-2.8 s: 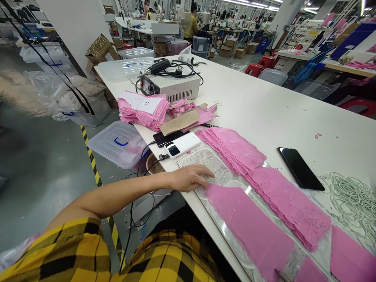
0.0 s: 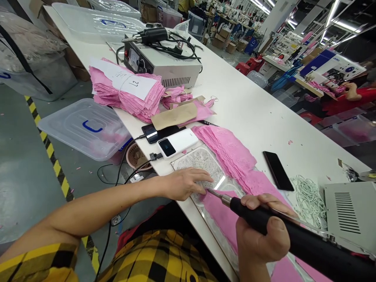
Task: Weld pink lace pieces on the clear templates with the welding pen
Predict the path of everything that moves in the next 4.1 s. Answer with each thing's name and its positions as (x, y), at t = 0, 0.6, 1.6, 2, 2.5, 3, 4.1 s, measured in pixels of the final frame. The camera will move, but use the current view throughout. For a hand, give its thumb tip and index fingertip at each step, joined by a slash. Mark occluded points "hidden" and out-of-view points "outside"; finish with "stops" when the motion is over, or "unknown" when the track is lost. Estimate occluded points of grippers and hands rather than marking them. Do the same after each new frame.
black welding pen with metal tip: (288, 233) (285, 233) (358, 258) (344, 247) (342, 244) (336, 243) (324, 239)
left hand: (194, 186)/(204, 195) (190, 182)/(203, 196) (204, 193)/(214, 198) (202, 193)/(214, 197) (202, 193)/(213, 198) stops
right hand: (269, 217)/(271, 209) (270, 220)/(272, 214) (325, 225)/(324, 221) (309, 215)/(312, 214) (305, 212)/(307, 215) (302, 215)/(303, 213) (292, 212)/(294, 211)

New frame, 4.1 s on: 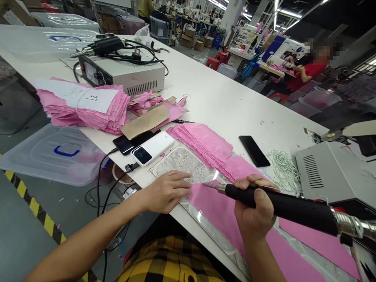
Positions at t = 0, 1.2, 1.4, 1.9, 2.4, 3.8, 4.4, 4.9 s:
black welding pen with metal tip: (283, 206) (327, 227) (328, 226) (372, 259) (369, 254) outside outside outside
left hand: (182, 194)/(193, 195) (215, 195)/(220, 190) (215, 193)/(220, 189) stops
right hand: (257, 189)/(259, 187) (295, 204)/(296, 203) (294, 202)/(296, 202) (333, 228)/(332, 226) (325, 221)/(324, 223) (373, 270)/(370, 263) (364, 263)/(360, 258) outside/(373, 279)

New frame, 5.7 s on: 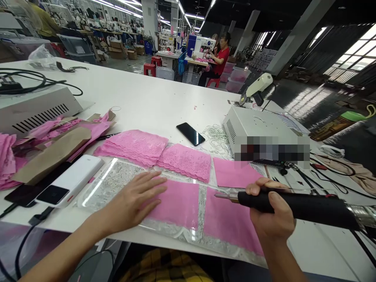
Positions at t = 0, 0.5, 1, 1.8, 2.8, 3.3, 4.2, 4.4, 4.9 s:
black welding pen with metal tip: (297, 206) (280, 197) (277, 196) (328, 212) (370, 241) (368, 237) outside outside outside
left hand: (159, 199)/(172, 187) (215, 232)/(216, 213) unknown
right hand: (271, 193)/(268, 188) (256, 185)/(255, 181) (254, 185)/(252, 181) (303, 198)/(304, 194) (344, 229)/(338, 217) (337, 223)/(334, 213) outside outside outside

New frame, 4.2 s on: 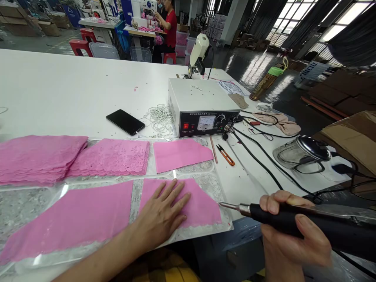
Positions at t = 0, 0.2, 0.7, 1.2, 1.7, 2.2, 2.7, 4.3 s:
black welding pen with metal tip: (311, 224) (310, 225) (309, 225) (311, 225) (296, 216) (289, 211) (283, 208) (238, 192)
left hand: (183, 213)/(190, 194) (183, 214)/(191, 194) (184, 214)/(191, 194) (184, 214)/(191, 194) (184, 214)/(190, 195) (186, 215)/(190, 195) (186, 216)/(190, 195) (155, 228)/(161, 209)
right hand: (297, 217)/(292, 206) (297, 217)/(291, 206) (293, 217)/(286, 208) (297, 218)/(289, 208) (282, 210)/(274, 201) (273, 205)/(268, 196) (266, 202)/(264, 198) (237, 188)/(237, 183)

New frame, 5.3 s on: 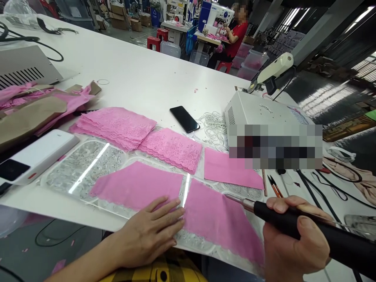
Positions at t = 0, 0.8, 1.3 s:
black welding pen with metal tip: (308, 230) (273, 215) (251, 208)
left hand: (175, 236)/(187, 225) (174, 250)/(185, 233) (174, 253)/(183, 236)
right hand: (295, 218)/(299, 215) (273, 209)/(276, 203) (240, 198)/(243, 192)

